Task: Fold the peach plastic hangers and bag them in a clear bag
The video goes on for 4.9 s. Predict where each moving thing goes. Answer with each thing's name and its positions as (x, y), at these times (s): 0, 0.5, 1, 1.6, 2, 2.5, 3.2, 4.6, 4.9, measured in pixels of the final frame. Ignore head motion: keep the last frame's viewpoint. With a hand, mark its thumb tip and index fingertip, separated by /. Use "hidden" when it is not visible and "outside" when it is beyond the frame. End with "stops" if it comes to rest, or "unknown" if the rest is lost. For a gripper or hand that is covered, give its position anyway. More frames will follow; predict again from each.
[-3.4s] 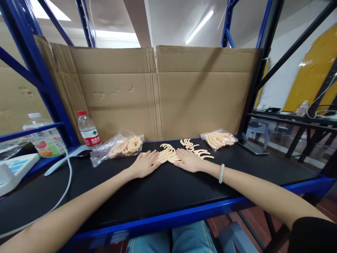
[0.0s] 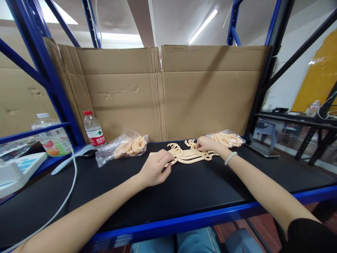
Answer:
peach plastic hanger: (177, 159) (177, 159) (177, 159) (177, 159) (177, 159) (177, 159) (179, 161) (191, 147) (190, 149)
small curved peach hanger extension: hidden hidden hidden hidden (192, 146) (187, 132) (152, 148) (148, 148) (148, 149)
left hand: (170, 164)/(177, 161) (172, 164)/(176, 158) (172, 168)/(173, 157) (171, 168)/(173, 157) (169, 165)/(172, 159) (174, 158)/(173, 156) (169, 156)/(164, 156) (161, 155)/(164, 156) (162, 159)/(160, 160)
right hand: (200, 150)/(200, 153) (204, 147)/(202, 148) (200, 149)/(198, 151) (198, 143)/(195, 143) (191, 145)/(192, 147) (192, 133)/(193, 133) (181, 163)/(187, 165) (188, 150)/(188, 150) (187, 152)/(187, 151)

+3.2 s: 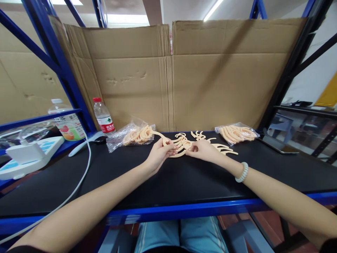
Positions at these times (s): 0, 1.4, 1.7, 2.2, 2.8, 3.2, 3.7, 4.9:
peach plastic hanger: (187, 150) (203, 136) (202, 138) (200, 140) (203, 139) (203, 140) (203, 140) (205, 139)
left hand: (177, 145)/(172, 145) (169, 143)/(171, 145) (169, 147)/(167, 148) (168, 145)/(164, 147) (168, 145)/(163, 147) (167, 146)/(161, 146) (166, 143)/(160, 143) (166, 146)/(161, 147)
right hand: (188, 152)/(193, 155) (197, 139)/(197, 140) (196, 141)/(196, 141) (194, 143)/(194, 145) (196, 142)/(194, 141) stops

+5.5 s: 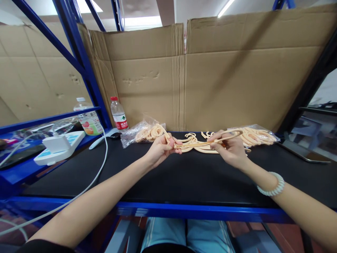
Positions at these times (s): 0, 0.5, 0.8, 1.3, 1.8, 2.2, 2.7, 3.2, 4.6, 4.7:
peach plastic hanger: (219, 141) (214, 141) (214, 136) (210, 147) (206, 156) stops
small curved peach hanger extension: (165, 134) (159, 135) (155, 139) (156, 157) (156, 157) (157, 154) (155, 156) stops
small curved peach hanger extension: hidden hidden hidden hidden hidden hidden hidden (214, 137) (194, 145) (193, 145)
left hand: (179, 143)/(172, 145) (178, 141)/(172, 143) (176, 138)/(172, 140) (189, 163)/(191, 155) (183, 162)/(185, 163) (181, 159)/(183, 160) (178, 151)/(179, 152) (178, 151)/(179, 152) (190, 151)/(190, 151) (191, 152)/(188, 150)
right hand: (211, 143)/(209, 143) (209, 143)/(207, 144) (210, 136)/(210, 137) (202, 144)/(205, 145) (201, 153)/(205, 147) (199, 151)/(202, 150) (222, 140)/(219, 142) (218, 138)/(213, 138) (198, 143)/(199, 143) (199, 143)/(202, 143)

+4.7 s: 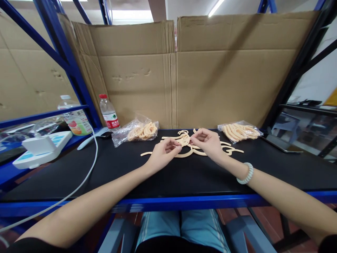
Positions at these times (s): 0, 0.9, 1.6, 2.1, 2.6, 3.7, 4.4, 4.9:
peach plastic hanger: hidden (188, 144) (197, 123) (203, 125) (206, 127) (204, 133) stops
small curved peach hanger extension: (185, 141) (161, 129) (159, 131) (159, 133) (158, 131) (161, 133) stops
left hand: (182, 148)/(180, 147) (171, 136)/(167, 137) (172, 139)/(166, 137) (170, 137)/(166, 138) (171, 138)/(167, 136) (174, 142)/(169, 144) stops
right hand: (190, 139)/(193, 139) (197, 147)/(196, 148) (203, 130)/(205, 132) (201, 133)/(200, 132) (203, 130)/(197, 131) (201, 137)/(204, 143) stops

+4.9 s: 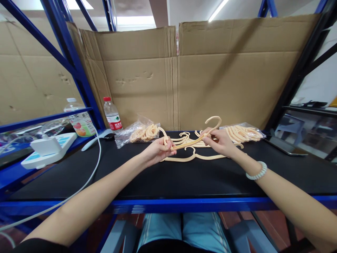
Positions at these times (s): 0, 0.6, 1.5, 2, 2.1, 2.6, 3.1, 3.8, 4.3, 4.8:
peach plastic hanger: (195, 155) (195, 155) (195, 155) (195, 155) (195, 155) (196, 156) (193, 148) (195, 152) stops
peach plastic hanger: (206, 135) (204, 137) (203, 135) (197, 154) (197, 154) (195, 152) (192, 145) (194, 149) stops
small curved peach hanger extension: hidden hidden (148, 158) (148, 158) (148, 158) (147, 159) (151, 148) (151, 150) stops
small curved peach hanger extension: (164, 134) (160, 135) (153, 146) (148, 157) (149, 156) (150, 153) (153, 143) stops
left hand: (175, 145)/(170, 146) (176, 146)/(167, 145) (185, 161)/(187, 154) (180, 165)/(181, 166) (180, 164)/(180, 165) (177, 160)/(177, 161) (173, 151)/(177, 151) (175, 154)/(179, 154) (176, 155)/(179, 156) (177, 155)/(180, 157)
right hand: (203, 138)/(205, 144) (201, 140)/(207, 147) (201, 134)/(201, 136) (197, 156)/(197, 148) (198, 153)/(197, 146) (201, 160)/(199, 156) (197, 149)/(195, 149) (210, 135)/(208, 136) (203, 137)/(200, 135) (202, 135)/(201, 137)

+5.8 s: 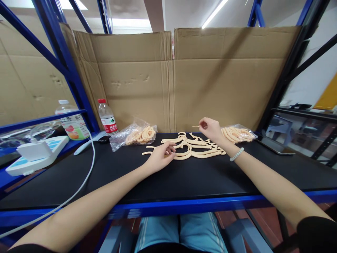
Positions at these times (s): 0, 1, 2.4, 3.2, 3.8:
peach plastic hanger: (184, 141) (184, 141) (185, 139) (188, 126) (192, 121)
small curved peach hanger extension: (197, 126) (170, 141) (171, 142) (171, 142) (170, 139)
left hand: (175, 154)/(177, 147) (172, 151)/(173, 152) (172, 151)/(171, 155) (172, 152)/(172, 155) (172, 148)/(172, 149)
right hand: (201, 127)/(199, 126) (193, 140)/(191, 139) (191, 140)/(192, 142) (194, 133)/(192, 132) (200, 131)/(197, 129)

